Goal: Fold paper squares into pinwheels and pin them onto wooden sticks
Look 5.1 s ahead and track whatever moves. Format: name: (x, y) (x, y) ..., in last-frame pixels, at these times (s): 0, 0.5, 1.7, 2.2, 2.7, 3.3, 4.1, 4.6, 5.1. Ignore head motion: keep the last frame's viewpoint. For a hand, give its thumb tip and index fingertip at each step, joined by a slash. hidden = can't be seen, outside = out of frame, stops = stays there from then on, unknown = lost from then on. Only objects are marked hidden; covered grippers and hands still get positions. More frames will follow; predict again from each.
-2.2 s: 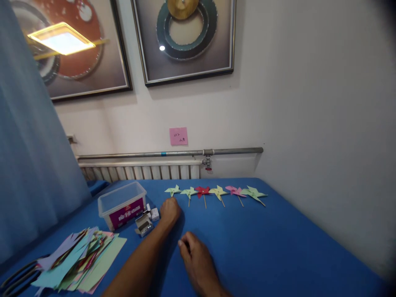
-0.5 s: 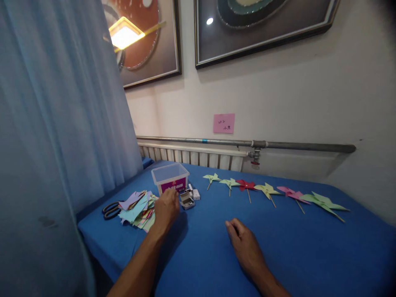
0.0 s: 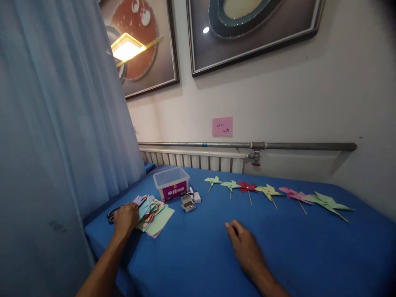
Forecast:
lavender paper square: (139, 200) (140, 201) (223, 198) (235, 213) (239, 217) (237, 218) (239, 223) stops
left hand: (135, 207)/(136, 211) (139, 206)/(139, 209) (217, 196)/(217, 202) (228, 215)/(231, 221) (229, 215)/(231, 214) (232, 214)/(227, 216) (229, 211)/(225, 212) (227, 214)/(228, 215) (227, 220)/(233, 220)
right hand: (225, 221)/(232, 235) (226, 221)/(232, 235) (238, 216)/(235, 222) (236, 216)/(231, 220) unknown

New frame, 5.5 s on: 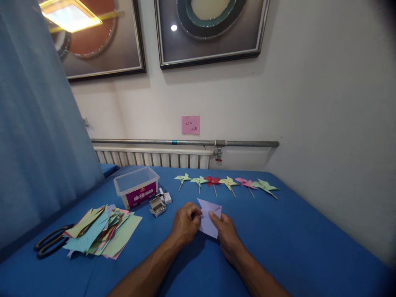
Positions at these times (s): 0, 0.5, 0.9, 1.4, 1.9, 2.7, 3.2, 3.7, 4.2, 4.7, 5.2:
lavender paper square: (209, 218) (208, 217) (206, 218) (205, 220) (205, 219) (205, 221) (204, 222) (206, 224) stops
left hand: (194, 217)/(202, 216) (199, 215)/(199, 213) (201, 216)/(197, 217) (203, 218)/(197, 219) (203, 212)/(197, 216) (204, 218)/(196, 218) (203, 217)/(196, 219) (204, 218)/(196, 221) stops
right hand: (207, 210)/(204, 212) (206, 213)/(207, 213) (205, 215)/(203, 211) (204, 216)/(204, 215) (205, 215)/(204, 212) (203, 217)/(203, 217) (203, 214)/(202, 215) (214, 203)/(209, 215) (207, 209)/(207, 215) (204, 214)/(206, 214) (203, 215)/(207, 216)

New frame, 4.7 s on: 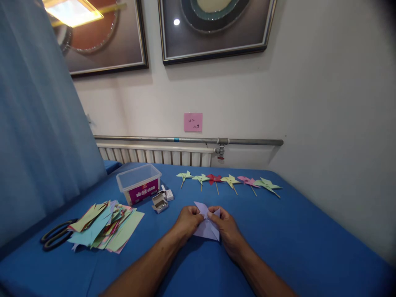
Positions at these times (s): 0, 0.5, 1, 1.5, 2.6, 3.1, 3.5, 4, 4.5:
lavender paper square: (207, 222) (207, 223) (207, 224) (207, 223) (206, 222) (199, 212) (203, 216) (204, 218) (204, 219)

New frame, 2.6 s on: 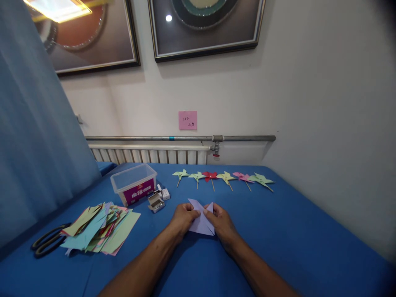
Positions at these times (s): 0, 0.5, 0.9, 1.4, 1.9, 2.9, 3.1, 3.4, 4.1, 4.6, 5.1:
lavender paper square: (202, 219) (195, 209) (198, 213) (199, 215) (200, 216) (200, 218) (199, 215) (193, 208) (195, 207) (197, 206) (199, 206)
left hand: (202, 212)/(193, 214) (194, 205)/(191, 205) (199, 208)/(190, 210) (202, 211)/(194, 212) (202, 212)/(197, 212) unknown
right hand: (201, 208)/(204, 211) (202, 208)/(198, 204) (199, 210)/(200, 209) (199, 210)/(202, 206) (200, 210)/(202, 205) (199, 212)/(202, 207) (199, 210)/(202, 204) (198, 218)/(199, 203) (199, 212)/(199, 219) (200, 212)/(202, 220) (200, 211)/(202, 220)

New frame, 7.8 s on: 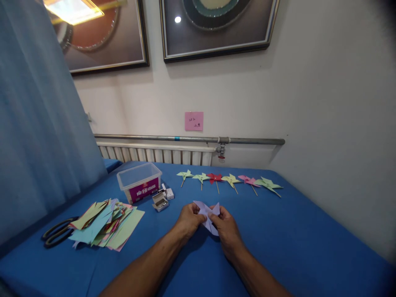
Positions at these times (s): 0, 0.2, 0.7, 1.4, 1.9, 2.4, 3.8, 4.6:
small open box of thumbtacks: (160, 201) (160, 201) (160, 201) (160, 201) (160, 201) (160, 201) (168, 200) (167, 205)
left hand: (207, 219)/(206, 212) (207, 217)/(205, 212) (207, 217)/(205, 210) (204, 214)/(201, 207) (208, 215)/(204, 208) (161, 198)/(162, 202) (164, 205)/(164, 208) (162, 205)/(163, 208)

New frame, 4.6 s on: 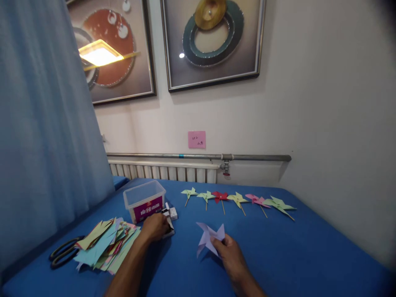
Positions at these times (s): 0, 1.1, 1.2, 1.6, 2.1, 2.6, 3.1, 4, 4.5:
small metal thumbtack: hidden hidden hidden hidden hidden hidden (186, 243) (190, 234) (206, 236)
left hand: (165, 226)/(166, 230) (165, 232)/(165, 235) (164, 232)/(164, 235) (165, 224)/(164, 227) (183, 247)/(185, 251) (182, 246)/(186, 248) (182, 239)/(187, 240) (188, 234)/(190, 236) (204, 234)/(205, 236)

